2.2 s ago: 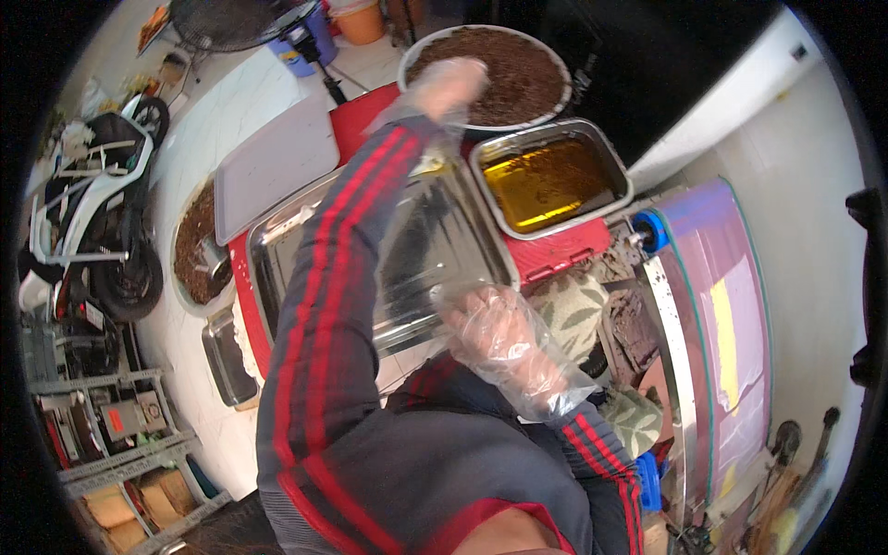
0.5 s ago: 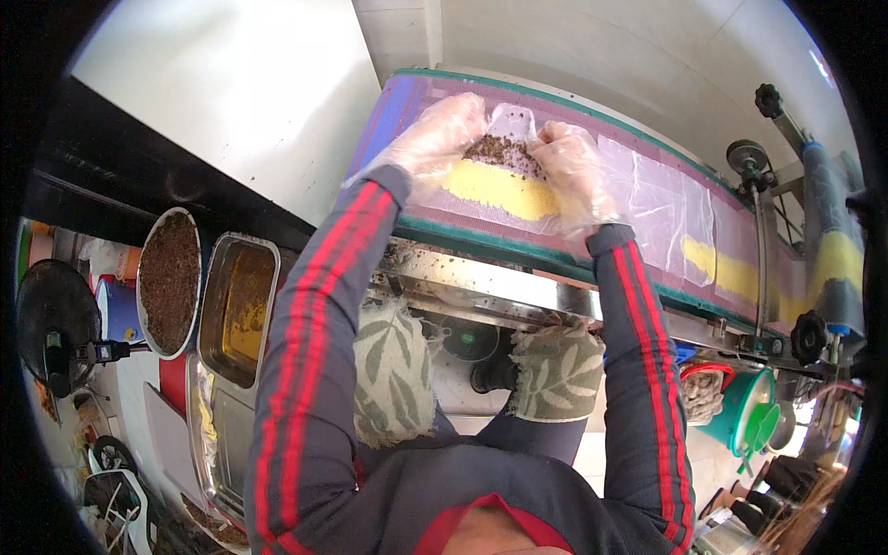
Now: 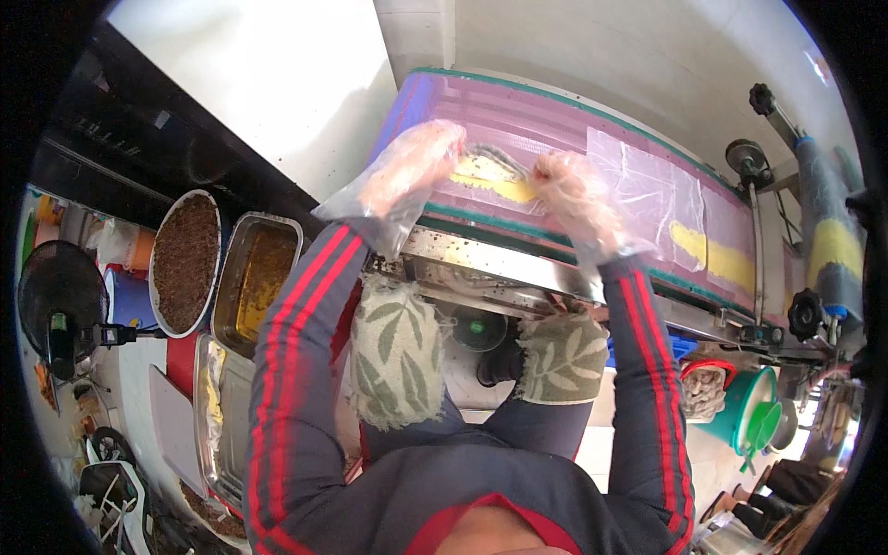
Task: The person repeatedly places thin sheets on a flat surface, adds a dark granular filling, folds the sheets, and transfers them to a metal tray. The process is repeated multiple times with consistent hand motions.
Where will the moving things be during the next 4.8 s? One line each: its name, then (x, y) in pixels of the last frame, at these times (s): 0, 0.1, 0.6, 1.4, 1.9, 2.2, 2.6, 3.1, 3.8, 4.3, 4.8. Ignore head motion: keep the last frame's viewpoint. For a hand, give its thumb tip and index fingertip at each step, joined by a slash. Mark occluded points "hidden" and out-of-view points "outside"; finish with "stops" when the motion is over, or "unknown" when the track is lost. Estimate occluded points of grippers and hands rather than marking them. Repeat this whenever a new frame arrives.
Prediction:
thin rice sheet with yellow stripe: (494, 172) (496, 177) (473, 193) (420, 172) (291, 265) (224, 394) (223, 408) stops
thin rice sheet with yellow patch: (647, 197) (647, 197) (647, 197) (647, 197) (647, 197) (647, 197) (647, 197) (647, 197) (560, 171) (558, 171) (535, 195)
left hand: (459, 156)/(455, 150) (460, 162)/(454, 158) (378, 183)/(376, 177) (475, 195)/(477, 186) (230, 347)/(240, 312) (151, 431)/(156, 399) (209, 250)/(204, 248) (525, 146)/(521, 137) (519, 108)/(516, 106) (528, 144)/(518, 146) (495, 173)/(490, 164)
right hand: (534, 178)/(537, 174) (542, 186)/(541, 182) (573, 222)/(568, 200) (517, 200)/(509, 178) (348, 260)/(322, 247) (234, 353)/(211, 346) (379, 314)/(353, 287) (530, 310)/(529, 282) (594, 143)/(600, 134) (590, 164)/(596, 159) (582, 206)/(580, 198)

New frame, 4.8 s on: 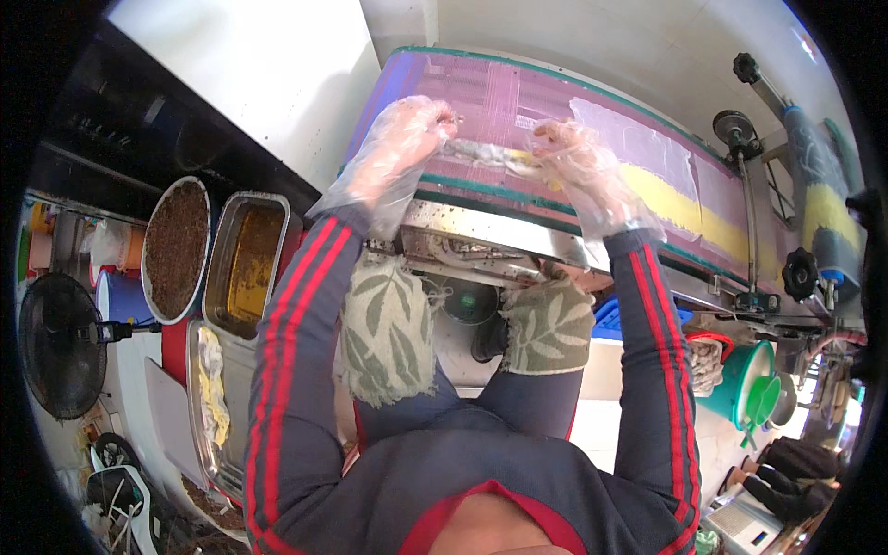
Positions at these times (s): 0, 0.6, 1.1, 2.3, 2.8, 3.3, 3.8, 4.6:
thin rice sheet with yellow patch: (493, 155) (458, 159) (471, 155) hidden hidden hidden hidden hidden
thin rice sheet with yellow stripe: (649, 173) (649, 173) (649, 173) (649, 173) (649, 173) (649, 173) (649, 173) (516, 133)
left hand: (452, 139)/(448, 132) (249, 203)/(257, 201) (462, 165)/(459, 167) (607, 316)/(610, 293) (197, 242)/(183, 231) (213, 149)/(217, 135) (595, 154)/(595, 144) (489, 95)/(481, 97)
right hand: (545, 164)/(543, 157) (581, 199)/(581, 183) (531, 176)/(534, 156) (620, 368)/(628, 357) (570, 357)/(572, 349) (566, 354)/(568, 345) (625, 366)/(625, 360) (562, 128)/(570, 125)

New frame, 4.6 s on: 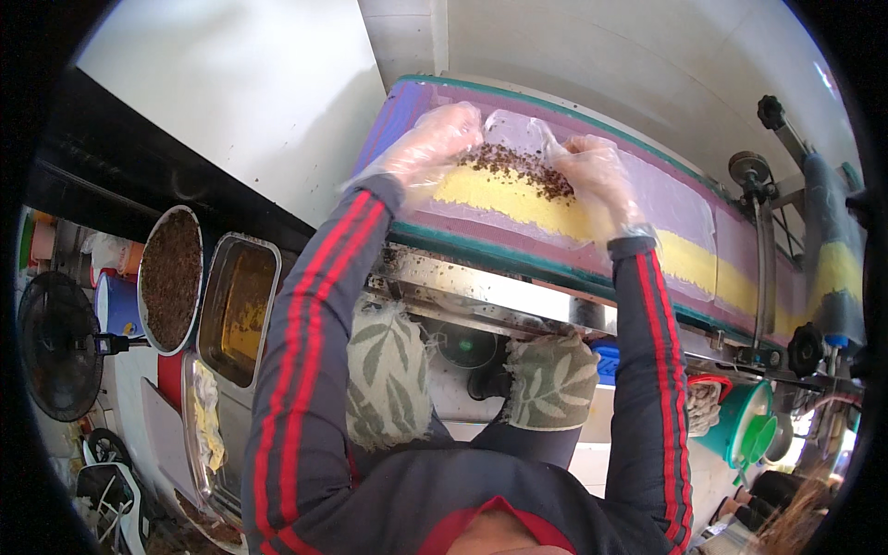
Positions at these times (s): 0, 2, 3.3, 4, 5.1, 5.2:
thin rice sheet with yellow stripe: (511, 178) (372, 271) hidden hidden hidden hidden
thin rice sheet with yellow stripe: (673, 229) (673, 229) (673, 229) (534, 181) (507, 194) (506, 197)
left hand: (485, 130)/(477, 130) (390, 208)/(388, 204) (201, 209)/(204, 192) (472, 96)/(473, 92) (459, 182)/(460, 177) (458, 179)/(460, 176)
right hand: (562, 163)/(570, 159) (492, 190)/(488, 196) (464, 325)/(452, 301) (620, 207)/(626, 186) (553, 213)/(557, 201) (563, 214)/(563, 207)

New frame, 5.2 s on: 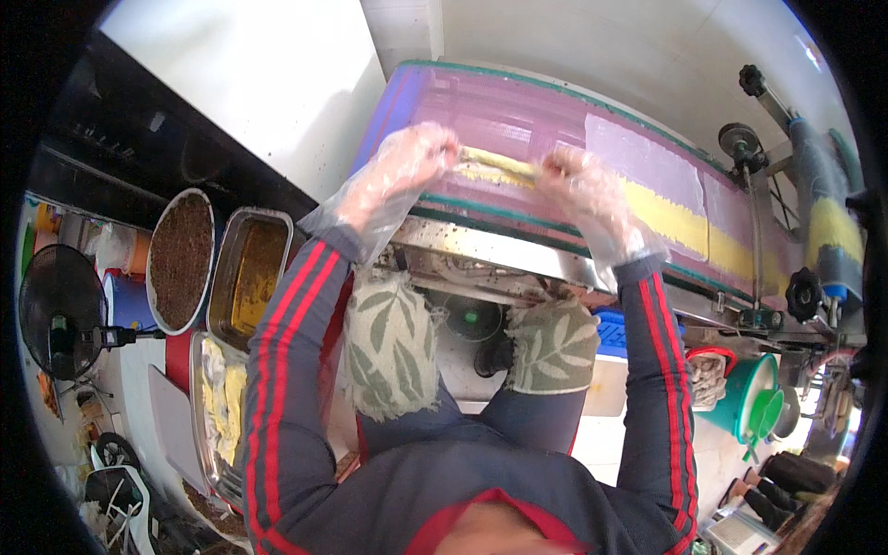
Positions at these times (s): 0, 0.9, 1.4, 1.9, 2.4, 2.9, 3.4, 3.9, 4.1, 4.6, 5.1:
thin rice sheet with yellow stripe: (497, 166) (453, 180) (468, 177) (292, 262) (245, 407) stops
thin rice sheet with yellow stripe: (649, 187) (649, 187) (649, 187) (649, 187) (649, 187) (649, 187) (649, 187) (535, 153) (537, 162) (522, 158) (501, 170)
left hand: (450, 149)/(452, 147) (266, 213)/(275, 214) (446, 186)/(445, 180) (224, 329)/(245, 293) (186, 329)/(178, 307) (197, 217)/(200, 218) (588, 183)/(589, 169) (489, 90)/(486, 88) (530, 97)/(524, 90) (501, 113)/(482, 113) (467, 152)/(464, 145)
right hand: (550, 177)/(551, 172) (574, 228)/(575, 213) (513, 193)/(503, 160) (399, 220)/(369, 207) (271, 344)/(242, 336) (448, 290)/(428, 270) (544, 289)/(542, 268) (585, 131)/(600, 110) (580, 134)/(596, 121) (559, 137)/(566, 140) (537, 176)/(542, 168)

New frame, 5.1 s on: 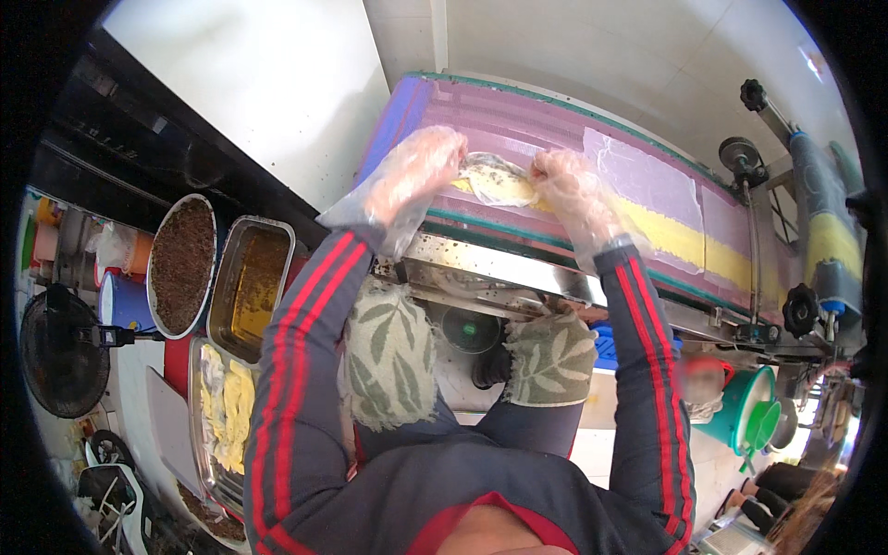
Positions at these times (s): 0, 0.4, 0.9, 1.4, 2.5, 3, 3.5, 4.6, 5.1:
thin rice sheet with yellow stripe: (497, 180) (488, 182) (460, 187) (434, 182) (241, 415) stops
thin rice sheet with yellow stripe: (649, 201) (649, 201) (649, 201) (649, 201) (649, 201) (649, 201) (649, 201) (528, 183) (507, 186)
left hand: (464, 162)/(460, 154) (453, 183)/(451, 172) (254, 237)/(266, 224) (481, 196)/(488, 182) (170, 393)/(166, 362) (198, 242)/(198, 239) (555, 173)/(541, 150) (490, 146)/(485, 145) (467, 154)/(463, 148)
right hand: (533, 187)/(539, 179) (537, 197)/(536, 192) (564, 225)/(563, 208) (505, 199)/(508, 174) (233, 343)/(199, 328) (357, 317)/(331, 289) (519, 303)/(519, 276) (574, 159)/(577, 154) (557, 186)/(556, 181)

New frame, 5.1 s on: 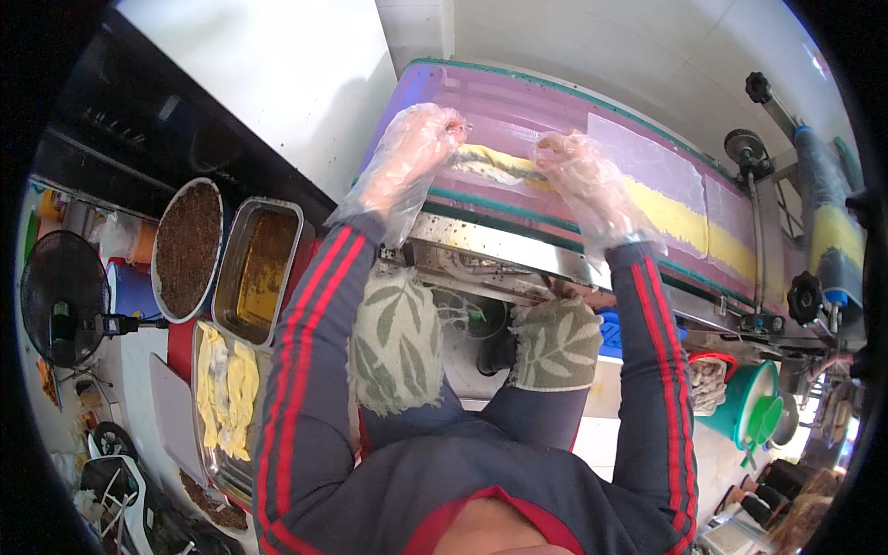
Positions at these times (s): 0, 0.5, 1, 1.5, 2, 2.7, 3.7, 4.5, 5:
thin rice sheet with yellow stripe: (499, 164) (470, 176) (470, 176) (462, 171) (246, 389) (262, 401) stops
thin rice sheet with yellow stripe: (652, 187) (652, 187) (652, 187) (652, 187) (652, 187) (652, 187) (551, 148) (532, 156) (521, 168)
left hand: (460, 136)/(456, 131) (293, 183)/(288, 184) (376, 162)/(379, 155) (410, 176)/(408, 175) (237, 408)/(226, 389) (200, 226)/(199, 213) (477, 78)/(466, 78) (486, 129)/(476, 125) (479, 165)/(474, 158)
right hand: (548, 163)/(548, 159) (580, 211)/(579, 191) (565, 203)/(566, 178) (507, 171)/(499, 163) (268, 337)/(250, 340) (413, 288)/(382, 271) (614, 149)/(620, 129) (572, 160)/(576, 147) (565, 192)/(559, 176)

